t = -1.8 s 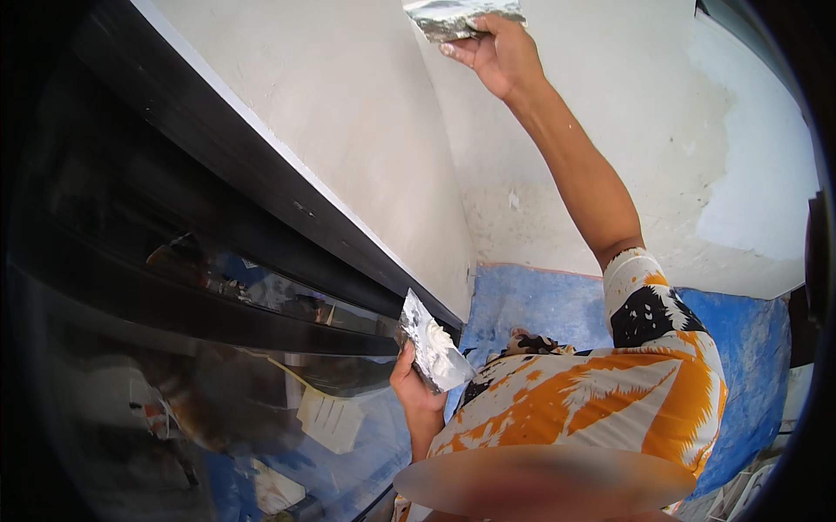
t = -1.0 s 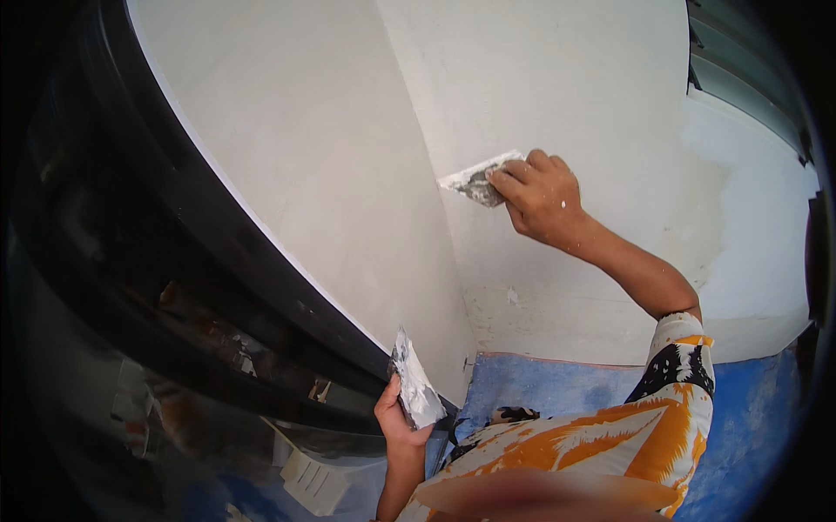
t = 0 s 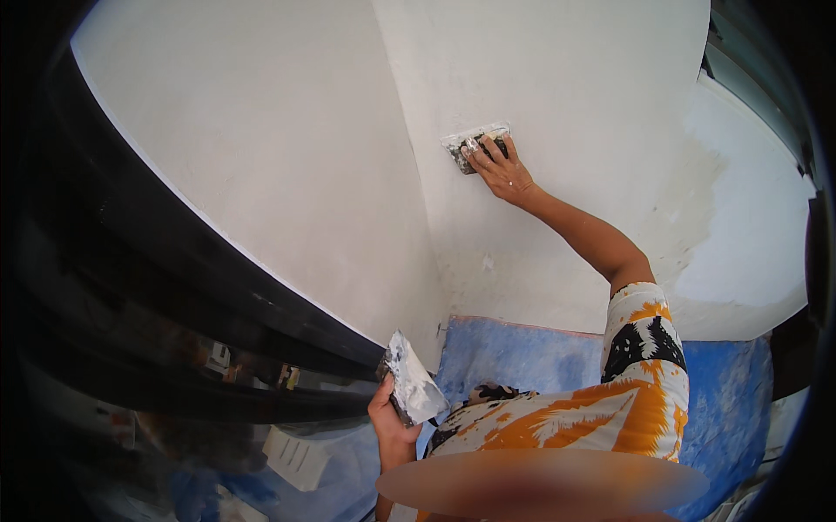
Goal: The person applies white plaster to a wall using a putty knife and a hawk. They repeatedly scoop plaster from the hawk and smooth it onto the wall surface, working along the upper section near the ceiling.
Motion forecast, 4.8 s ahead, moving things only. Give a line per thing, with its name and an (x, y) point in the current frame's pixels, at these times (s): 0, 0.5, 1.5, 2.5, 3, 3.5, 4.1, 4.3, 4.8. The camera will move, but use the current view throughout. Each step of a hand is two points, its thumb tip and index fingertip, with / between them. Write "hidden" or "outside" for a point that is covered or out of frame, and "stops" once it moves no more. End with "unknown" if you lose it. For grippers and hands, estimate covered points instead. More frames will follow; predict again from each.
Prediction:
rectangular metal putty scraper: (475, 147) (480, 327) (451, 336) (437, 237) (431, 198) (459, 292) (459, 285) (476, 357) (561, 431)
wide metal blade (hawk) with plaster: (411, 382) (387, 348) (400, 342) (407, 367) (411, 365) (402, 363) (402, 362) (406, 348) (519, 410)
left hand: (388, 378)/(398, 359) (354, 361)/(362, 334) (384, 333)/(397, 330) (384, 362)/(395, 354) (387, 362)/(398, 354) (383, 355)/(398, 345) (380, 353)/(396, 343) (380, 351)/(396, 333) (504, 412)/(514, 405)
right hand: (485, 169)/(467, 152) (492, 318)/(481, 311) (467, 343)/(456, 329) (439, 233)/(440, 235) (441, 194)/(435, 195) (460, 290)/(456, 290) (466, 292)/(459, 287) (486, 353)/(479, 347) (570, 434)/(569, 419)

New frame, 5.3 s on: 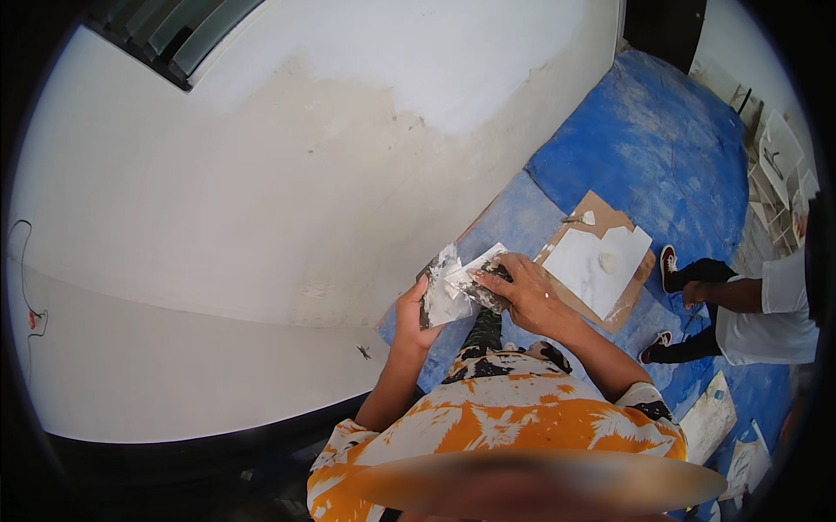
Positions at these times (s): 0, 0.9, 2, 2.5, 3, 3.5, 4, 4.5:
rectangular metal putty scraper: (485, 277) (592, 318) (599, 263) (603, 262) (605, 262) (578, 243) (604, 185) (663, 184)
wide metal blade (hawk) with plaster: (444, 290) (472, 250) (549, 267) (549, 263) (548, 264) (549, 257) (564, 140) (570, 138)
left hand: (420, 274)/(436, 267) (466, 241)/(475, 246) (542, 256)/(547, 262) (542, 253)/(547, 259) (541, 254)/(546, 259) (546, 247)/(546, 249) (563, 145)/(571, 141) (560, 116)/(573, 117)
right hand: (508, 295)/(483, 278) (588, 327)/(592, 321) (593, 266)/(594, 265) (599, 267)/(600, 266) (599, 267)/(599, 267) (574, 253)/(579, 242) (606, 198)/(604, 184) (662, 190)/(657, 185)

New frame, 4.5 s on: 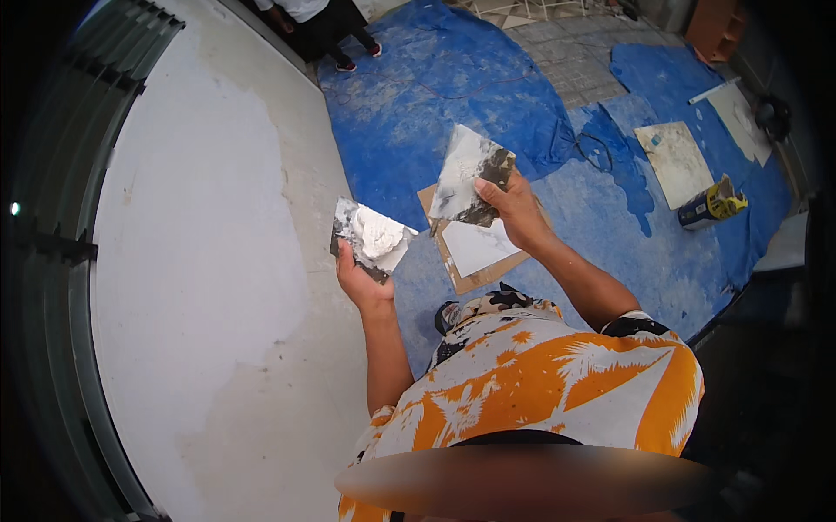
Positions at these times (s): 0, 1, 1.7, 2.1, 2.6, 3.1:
rectangular metal putty scraper: (470, 176) (388, 344) (296, 416) (287, 461) (337, 504) (325, 487)
wide metal blade (hawk) with plaster: (370, 240) (386, 340) (346, 458) (332, 481) (383, 513) (371, 500)
left hand: (342, 240)/(349, 221) (366, 355)/(368, 343) (322, 469)/(317, 449) (316, 496)/(306, 478) outside/(368, 513) (361, 514)/(350, 503)
right hand: (476, 183)/(466, 182) (411, 331)/(387, 337) (300, 403)/(295, 406) (171, 358)/(158, 329) (191, 251)/(164, 264) (167, 367)/(150, 340)

